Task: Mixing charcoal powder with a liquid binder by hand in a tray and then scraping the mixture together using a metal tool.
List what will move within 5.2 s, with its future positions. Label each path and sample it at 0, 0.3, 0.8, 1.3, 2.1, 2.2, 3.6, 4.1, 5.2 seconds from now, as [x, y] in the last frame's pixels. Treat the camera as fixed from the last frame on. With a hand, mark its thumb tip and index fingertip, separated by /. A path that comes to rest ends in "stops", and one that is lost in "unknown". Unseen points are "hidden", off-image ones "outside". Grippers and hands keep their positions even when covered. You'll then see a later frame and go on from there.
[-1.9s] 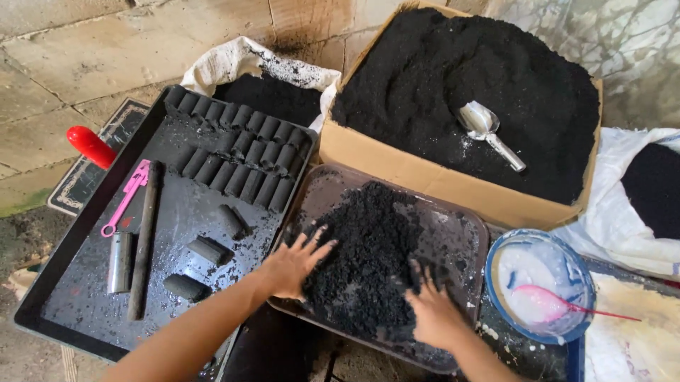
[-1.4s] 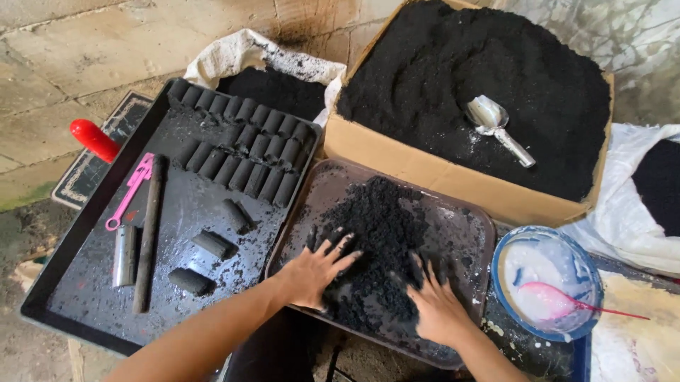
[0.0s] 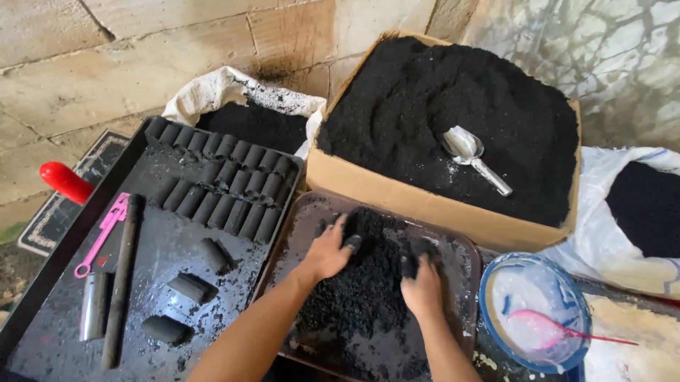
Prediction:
damp black charcoal mixture: [364, 274] [365, 270] [359, 275] [360, 271] [356, 284] [356, 285] [355, 276] [361, 278] [358, 284]
left hand: [353, 245]/[346, 213] [349, 227]/[347, 204] [359, 253]/[367, 229] [342, 295]/[357, 253] [344, 264]/[348, 240] [342, 268]/[353, 240] [338, 293]/[340, 235] [374, 264]/[358, 230] [342, 261]/[358, 245]
right hand: [408, 276]/[424, 253] [404, 247]/[406, 229] [379, 280]/[367, 250] [379, 292]/[375, 259] [387, 277]/[388, 249] [384, 286]/[385, 247] [385, 285]/[386, 256] [372, 277]/[369, 246] [393, 284]/[385, 263]

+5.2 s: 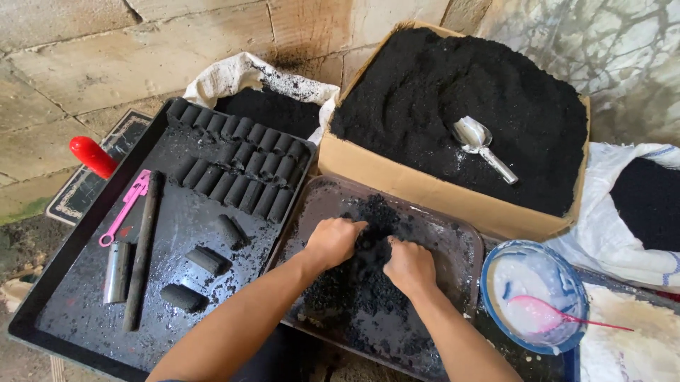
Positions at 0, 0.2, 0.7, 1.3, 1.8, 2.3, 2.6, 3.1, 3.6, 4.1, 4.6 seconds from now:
left hand: [351, 237]/[366, 223] [350, 248]/[356, 228] [346, 248]/[355, 227] [346, 287]/[327, 241] [366, 253]/[361, 225] [366, 250]/[377, 231] [349, 293]/[366, 262] [349, 272]/[368, 240] [346, 280]/[365, 249] [350, 290]/[337, 226] [348, 290]/[355, 241]
right hand: [398, 262]/[391, 243] [394, 266]/[391, 240] [387, 265]/[386, 247] [386, 317]/[412, 281] [372, 281]/[386, 253] [385, 265]/[389, 245] [383, 304]/[375, 265] [390, 284]/[390, 254] [393, 294]/[386, 258] [386, 242]/[377, 220] [387, 286]/[367, 256]

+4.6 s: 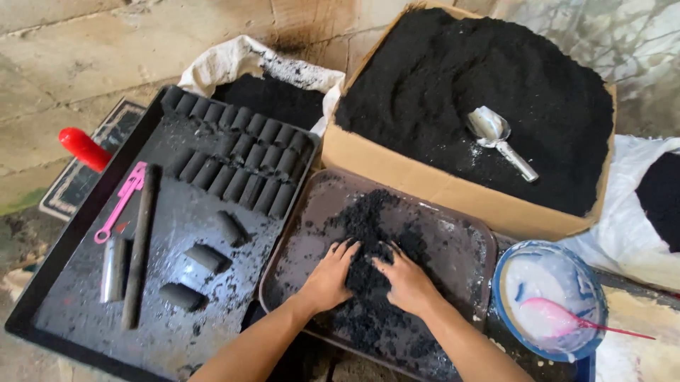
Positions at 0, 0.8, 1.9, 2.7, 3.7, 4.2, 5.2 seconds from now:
left hand: [352, 294]/[359, 242] [346, 263]/[356, 234] [356, 284]/[376, 248] [344, 317]/[340, 238] [362, 272]/[366, 240] [352, 327]/[366, 275] [346, 329]/[366, 266]
right hand: [393, 289]/[372, 258] [391, 286]/[394, 243] [388, 293]/[391, 261] [411, 282]/[415, 248] [395, 273]/[391, 245] [397, 330]/[384, 280] [391, 319]/[383, 274]

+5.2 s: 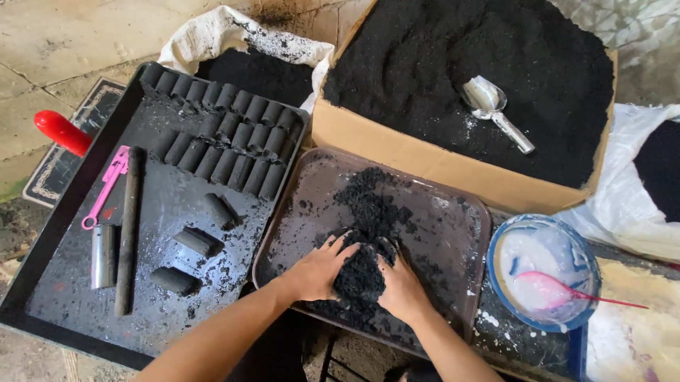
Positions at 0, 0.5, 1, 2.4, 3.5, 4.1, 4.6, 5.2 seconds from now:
damp black charcoal mixture: [361, 255] [366, 240] [364, 247] [368, 243] [370, 243] [369, 243] [370, 237] [365, 242]
left hand: [339, 305]/[359, 242] [353, 232]/[361, 210] [330, 250]/[350, 217] [349, 243]/[354, 219] [370, 261]/[345, 209] [345, 261]/[363, 235] [353, 253]/[365, 226] [341, 244]/[355, 216]
right hand: [385, 294]/[377, 251] [397, 248]/[395, 223] [391, 261]/[395, 228] [395, 248]/[399, 225] [396, 267]/[418, 247] [392, 261]/[389, 235] [390, 262]/[389, 236] [393, 246]/[394, 246]

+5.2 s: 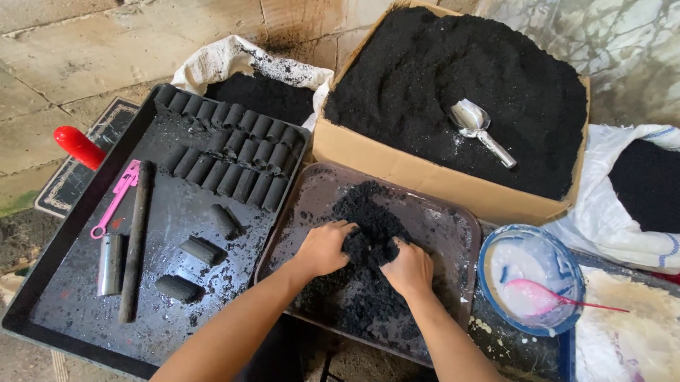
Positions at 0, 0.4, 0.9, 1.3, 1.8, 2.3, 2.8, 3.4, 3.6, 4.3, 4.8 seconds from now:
left hand: [343, 250]/[356, 224] [341, 280]/[355, 222] [357, 269]/[359, 215] [344, 276]/[362, 228] [338, 233]/[349, 226] [346, 275]/[360, 230] [349, 280]/[352, 225] [371, 258]/[348, 222] [346, 243]/[334, 201] [351, 284]/[373, 230] [358, 241]/[369, 220]
right hand: [392, 253]/[392, 253] [385, 278]/[388, 241] [381, 268]/[378, 221] [385, 276]/[380, 242] [401, 261]/[399, 243] [395, 278]/[391, 242] [382, 307]/[393, 263] [377, 263]/[388, 247] [415, 259]/[422, 245] [393, 287]/[378, 256] [392, 255]/[391, 232]

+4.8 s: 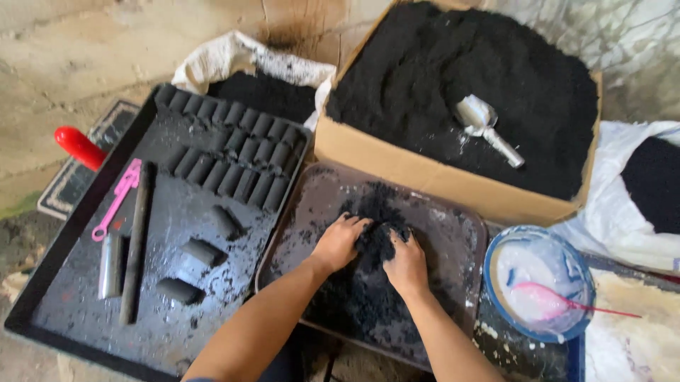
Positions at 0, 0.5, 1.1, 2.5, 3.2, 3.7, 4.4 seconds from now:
left hand: [358, 244]/[370, 223] [355, 246]/[351, 223] [342, 238]/[357, 221] [346, 229]/[354, 223] [347, 261]/[362, 219] [333, 302]/[356, 238] [343, 231]/[364, 215]
right hand: [393, 258]/[393, 234] [401, 252]/[397, 240] [393, 265]/[392, 235] [401, 249]/[396, 227] [396, 257]/[397, 221] [396, 291]/[374, 248] [397, 255]/[392, 226]

